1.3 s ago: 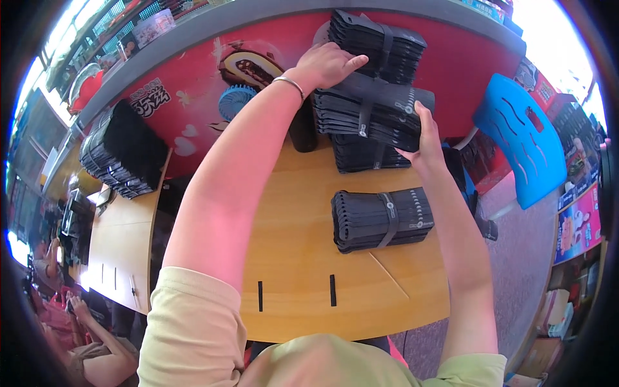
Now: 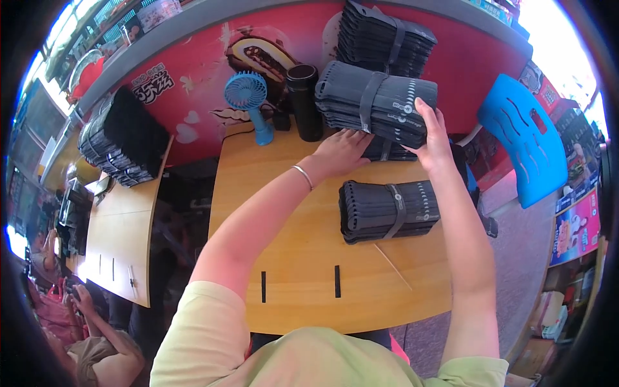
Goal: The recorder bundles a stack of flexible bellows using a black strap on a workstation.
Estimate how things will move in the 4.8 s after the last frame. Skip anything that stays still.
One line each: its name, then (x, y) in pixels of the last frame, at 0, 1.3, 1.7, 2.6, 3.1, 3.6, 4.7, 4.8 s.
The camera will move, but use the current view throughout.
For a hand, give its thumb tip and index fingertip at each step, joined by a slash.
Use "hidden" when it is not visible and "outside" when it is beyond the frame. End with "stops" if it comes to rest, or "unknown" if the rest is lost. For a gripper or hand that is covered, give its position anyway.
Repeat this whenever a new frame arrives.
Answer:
strapped bundle of black bellows: (375, 104) (370, 104) (363, 114) (348, 142) (351, 143) (348, 159) (526, 247) (526, 247)
strapped bundle of black bellows: (389, 210) (389, 210) (389, 210) (389, 210) (389, 210) (389, 210) (439, 158) (440, 118)
left hand: (371, 158)/(374, 132) (349, 176)/(357, 163) (371, 66)/(379, 65) (347, 88)/(360, 84) (363, 105)/(368, 101) (386, 107)/(361, 119) (400, 165)/(438, 116) (402, 121)/(440, 77)
right hand: (423, 96)/(422, 99) (415, 98)/(424, 93) (394, 123)/(419, 106) (365, 173)/(398, 128) (379, 168)/(407, 120) (377, 196)/(405, 133) (546, 302)/(544, 286) (546, 301)/(543, 285)

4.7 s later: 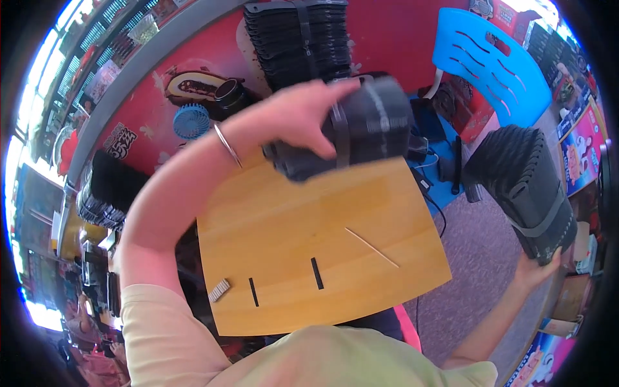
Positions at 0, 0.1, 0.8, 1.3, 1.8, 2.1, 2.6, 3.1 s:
strapped bundle of black bellows: (524, 189) (525, 188) (524, 190) (519, 176) (332, 14) (298, 30) (297, 35) (296, 36)
strapped bundle of black bellows: (340, 129) (329, 86) (318, 73) (315, 79) (309, 84) stops
left hand: (328, 146)/(358, 81) (318, 102)/(346, 40) (309, 82)/(327, 43) (309, 90)/(321, 49) (216, 29)/(242, 35) (202, 35)/(230, 34) (268, 23)/(251, 11) (228, 21)/(233, 11)
right hand: (563, 247)/(557, 227) (562, 245)/(556, 226) (559, 242)/(552, 223) (561, 227)/(552, 208) outside outside/(335, 4) outside/(347, 19) (312, 6)/outside

